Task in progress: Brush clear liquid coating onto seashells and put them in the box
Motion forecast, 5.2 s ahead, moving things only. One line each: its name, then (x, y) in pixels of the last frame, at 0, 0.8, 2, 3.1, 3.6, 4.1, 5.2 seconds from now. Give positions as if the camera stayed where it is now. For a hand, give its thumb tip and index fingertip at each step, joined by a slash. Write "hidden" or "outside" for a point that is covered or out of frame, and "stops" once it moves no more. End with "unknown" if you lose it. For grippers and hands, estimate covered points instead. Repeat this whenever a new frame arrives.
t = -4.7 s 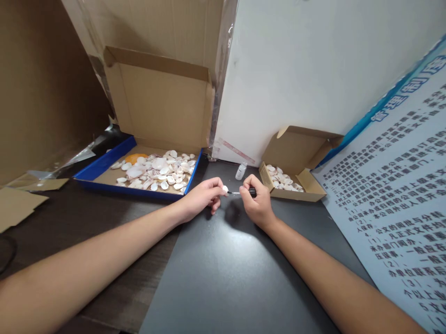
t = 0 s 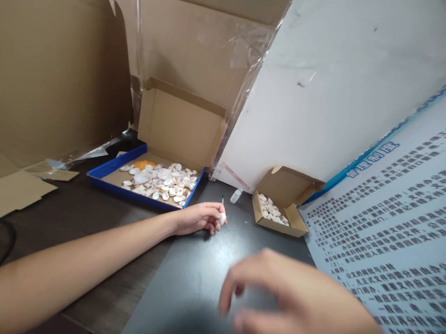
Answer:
black-capped applicator brush: (223, 204) (226, 214) (240, 224) stops
left hand: (224, 220)/(221, 219) (226, 227)/(223, 226) (228, 216)/(224, 219) (230, 224)/(225, 224) (229, 228)/(225, 224) (229, 220)/(225, 220) (229, 218)/(225, 219)
right hand: (238, 291)/(230, 298) (241, 227)/(244, 231) (247, 229)/(245, 222) (248, 225)/(243, 222) (245, 226)/(243, 224) (246, 227)/(243, 225) (244, 228)/(242, 228)

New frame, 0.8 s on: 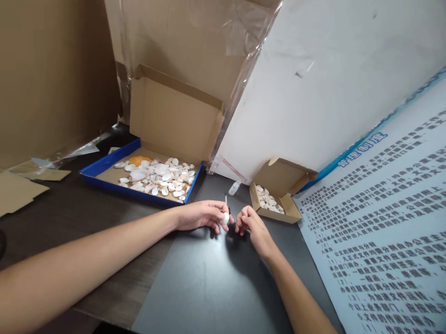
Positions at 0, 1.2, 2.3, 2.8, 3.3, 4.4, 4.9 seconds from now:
small white seashell: (226, 218) (225, 210) stops
black-capped applicator brush: (227, 206) (240, 214) stops
left hand: (227, 219)/(225, 218) (229, 208)/(225, 211) (231, 215)/(226, 215) (230, 219)/(226, 215) (229, 212)/(226, 212) stops

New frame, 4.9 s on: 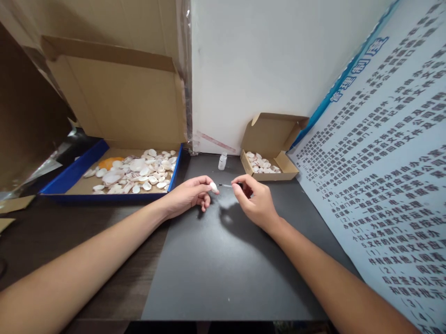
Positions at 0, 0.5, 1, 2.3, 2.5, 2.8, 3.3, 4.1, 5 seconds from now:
black-capped applicator brush: (232, 186) (230, 187) (232, 186) (229, 187) (224, 190) (233, 167) (230, 147) (227, 149) (230, 181)
right hand: (234, 187)/(232, 188) (235, 186)/(233, 188) (236, 187)/(234, 189) (231, 193)/(229, 190) (230, 195)/(231, 188) (237, 168)/(239, 164) (231, 144)/(233, 142) (229, 147)/(229, 146) (234, 181)/(234, 178)

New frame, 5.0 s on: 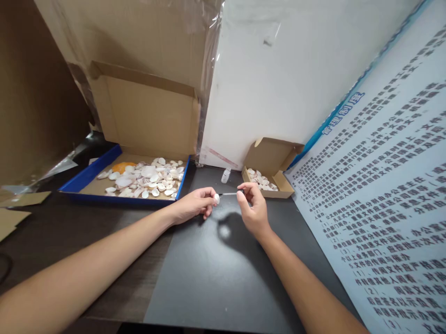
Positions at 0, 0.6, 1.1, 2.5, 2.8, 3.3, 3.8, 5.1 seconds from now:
right hand: (237, 194)/(237, 192) (238, 196)/(238, 195) (239, 197)/(241, 197) (239, 197)/(243, 198) (239, 196)/(240, 198) stops

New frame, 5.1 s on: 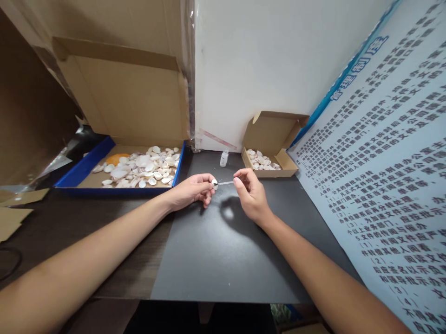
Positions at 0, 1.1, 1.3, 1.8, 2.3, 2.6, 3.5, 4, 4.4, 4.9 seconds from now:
right hand: (236, 179)/(236, 179) (233, 180)/(234, 180) (233, 181)/(233, 181) (231, 182)/(235, 182) (233, 182)/(235, 183) (232, 182)/(235, 183) (232, 182)/(235, 185) (232, 183)/(234, 187) (225, 185)/(228, 183) (220, 190)/(220, 187)

